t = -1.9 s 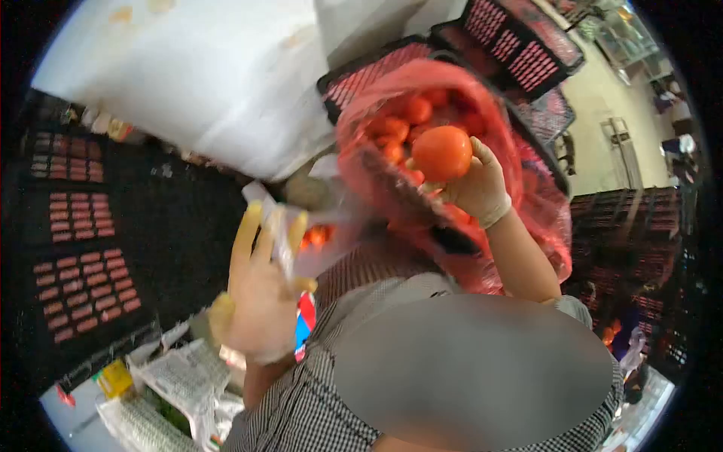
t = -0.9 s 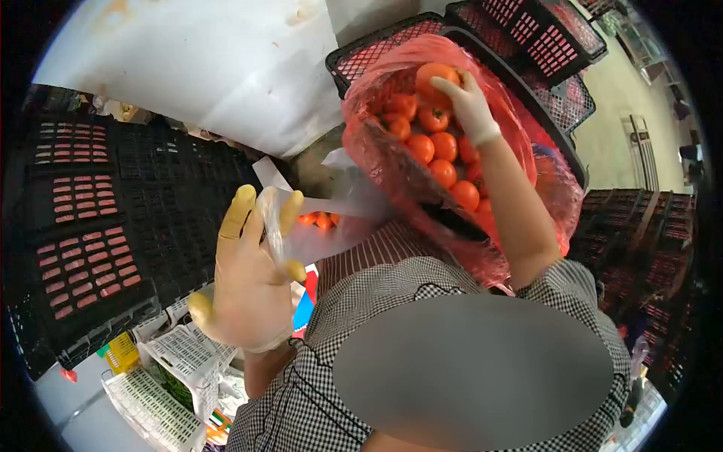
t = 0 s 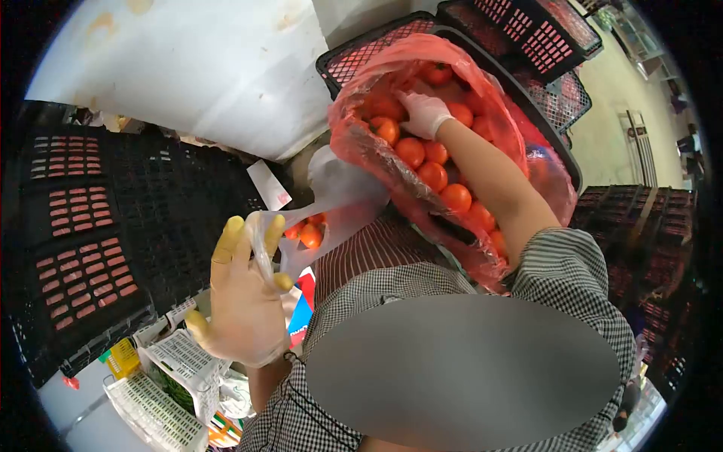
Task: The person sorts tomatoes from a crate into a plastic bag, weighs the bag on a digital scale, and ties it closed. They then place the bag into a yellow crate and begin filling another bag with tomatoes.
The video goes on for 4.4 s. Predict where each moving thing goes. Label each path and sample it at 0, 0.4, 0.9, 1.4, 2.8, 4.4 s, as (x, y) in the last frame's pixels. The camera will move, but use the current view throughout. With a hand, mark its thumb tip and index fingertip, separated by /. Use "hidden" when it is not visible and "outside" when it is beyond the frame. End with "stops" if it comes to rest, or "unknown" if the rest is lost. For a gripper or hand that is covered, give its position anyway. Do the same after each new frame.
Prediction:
clear plastic bag: (320, 224) (303, 237) (300, 255) (317, 243) (319, 251) (313, 255)
left hand: (183, 315)/(235, 220) (184, 311)/(242, 215) (203, 316)/(254, 240) (205, 306)/(256, 239) (209, 302)/(260, 240) (187, 322)/(236, 259)
right hand: (404, 123)/(397, 88) (421, 112)/(381, 132) (322, 228)/(325, 236) (424, 122)/(425, 99) (444, 161)/(422, 133) (415, 114)/(419, 101)

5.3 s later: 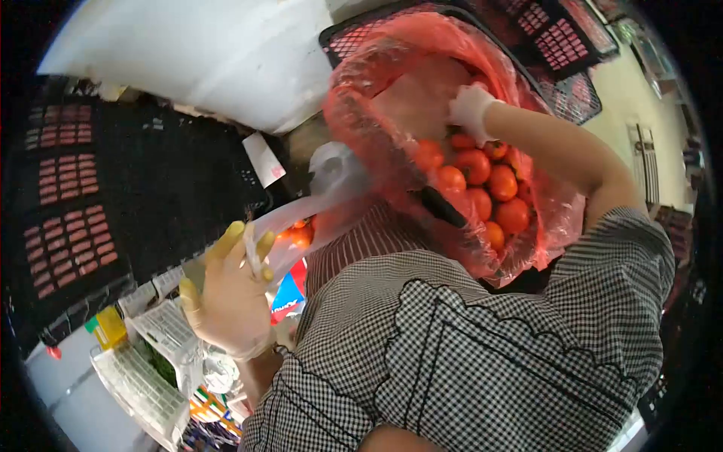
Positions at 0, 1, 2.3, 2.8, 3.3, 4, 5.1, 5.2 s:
clear plastic bag: (303, 226) (277, 243) hidden (183, 94) (261, 120) (262, 130) outside outside
red plastic crate liner: (450, 147) (450, 147) (450, 147) (450, 147) (450, 147) (450, 147) (464, 129) (462, 138)
right hand: (487, 142)/(460, 121) (311, 213)/(309, 223) outside (476, 45)/(478, 35) (437, 117)/(435, 102) (379, 103)/(380, 100) (426, 39)/(421, 45) (450, 57)/(449, 58)

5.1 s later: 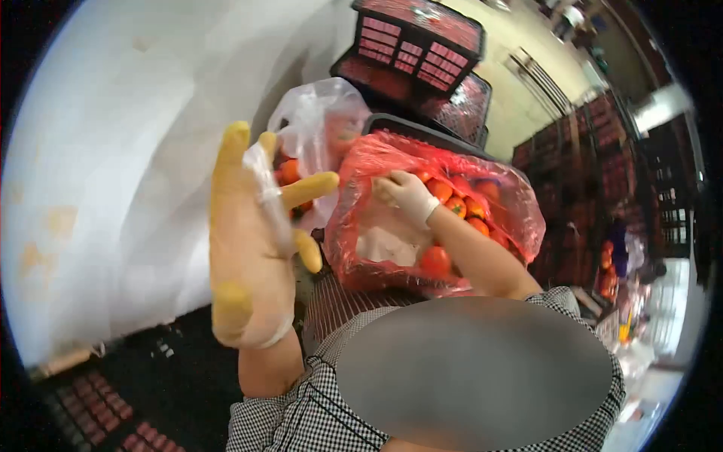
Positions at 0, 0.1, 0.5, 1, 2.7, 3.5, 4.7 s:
clear plastic bag: (288, 181) (290, 166) (318, 130) (312, 164) (326, 206) (231, 154) (270, 161)
tomato: hidden hidden (427, 163) (424, 164) hidden (294, 147) hidden
left hand: (229, 276)/(243, 133) (219, 258)/(243, 122) (226, 168)/(250, 95) (216, 208)/(232, 127) (171, 126)/(249, 81) (138, 222)/(189, 129) (138, 190)/(183, 117)
right hand: (382, 175)/(378, 181) (403, 175)/(400, 174) (450, 173)/(455, 153) (425, 183)/(431, 151) (442, 188)/(442, 179) (330, 142)/(292, 156) (456, 182)/(484, 176)

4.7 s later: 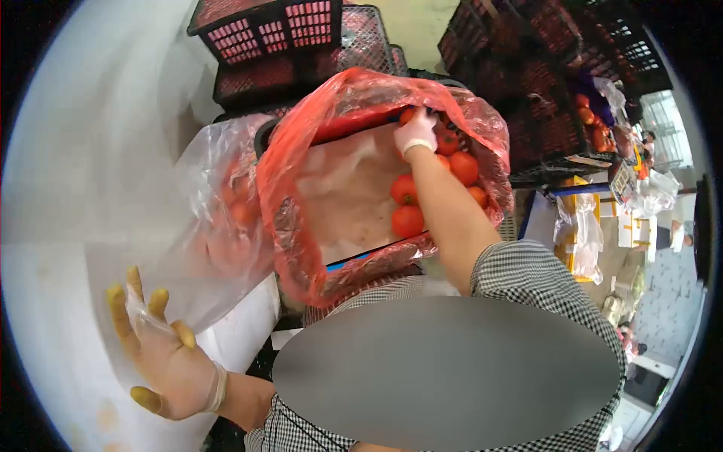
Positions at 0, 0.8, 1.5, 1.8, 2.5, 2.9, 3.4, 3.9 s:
clear plastic bag: (203, 271) (158, 311) (200, 281) (177, 293) (170, 308) (189, 298) (185, 310) (200, 293)
pair of tomatoes: (416, 118) (197, 276) hidden hidden hidden hidden hidden hidden
tomato: hidden hidden (423, 168) (310, 197) hidden hidden hidden hidden
tomato: (407, 189) (407, 189) (407, 189) (389, 190) (336, 196) hidden hidden hidden
tomato: (408, 221) (408, 221) (408, 221) (408, 221) (408, 221) (408, 221) (299, 233) hidden
left hand: (137, 393)/(117, 288) (144, 429)/(123, 312) (136, 396)/(117, 287) (142, 408)/(120, 294) (135, 411)/(121, 292) (142, 413)/(122, 298) (144, 424)/(121, 299) (147, 415)/(118, 301)
right hand: (400, 127)/(424, 104) (187, 242)/(183, 260) (431, 183)/(416, 158) (308, 161)/(286, 178) (339, 178)/(338, 182) (325, 217)/(321, 208) (316, 228)/(310, 210) (435, 220)/(432, 199)

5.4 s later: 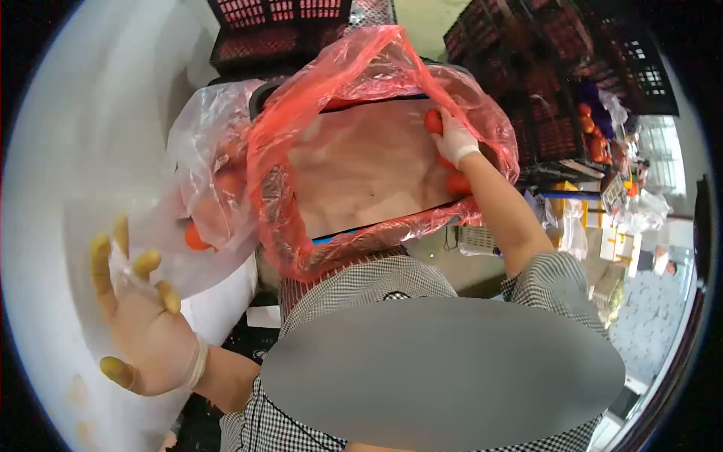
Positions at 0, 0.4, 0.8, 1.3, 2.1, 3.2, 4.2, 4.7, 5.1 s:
clear plastic bag: (186, 243) (175, 256) (166, 271) (161, 278) (176, 250) (204, 229) (201, 206) (211, 220) (219, 232)
brown paper sheet: (367, 164) (367, 164) (367, 164) (367, 164) (367, 164) (392, 171) (525, 269) hidden hidden
tomato: (435, 121) (362, 132) hidden hidden hidden hidden hidden hidden hidden
tomato: (446, 159) (446, 159) (342, 182) (226, 213) hidden hidden hidden hidden hidden
tomato: (459, 184) (459, 184) (459, 184) (459, 184) (392, 175) hidden hidden hidden hidden
left hand: (109, 371)/(100, 240) (116, 376)/(103, 244) (119, 390)/(101, 264) (120, 399)/(104, 262) (108, 378)/(101, 239) (111, 354)/(104, 227) (82, 187)/(119, 125) unknown
right hand: (440, 136)/(443, 111) (381, 129)/(363, 125) (356, 198)/(333, 161) (228, 172)/(218, 189) (389, 184)/(377, 173) (385, 134)/(374, 129) (548, 324)/(554, 318) unknown

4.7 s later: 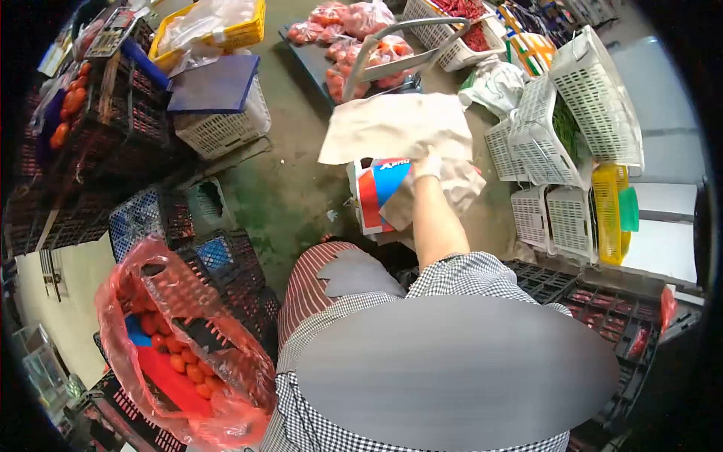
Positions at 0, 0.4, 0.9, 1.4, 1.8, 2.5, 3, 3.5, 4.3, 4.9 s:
red plastic crate liner: (183, 345) (183, 345) (183, 345) (203, 419) (207, 360) (194, 413) stops
pair of tomatoes: hidden hidden hidden hidden (212, 375) (212, 375) (212, 375) (209, 383) (194, 396) outside

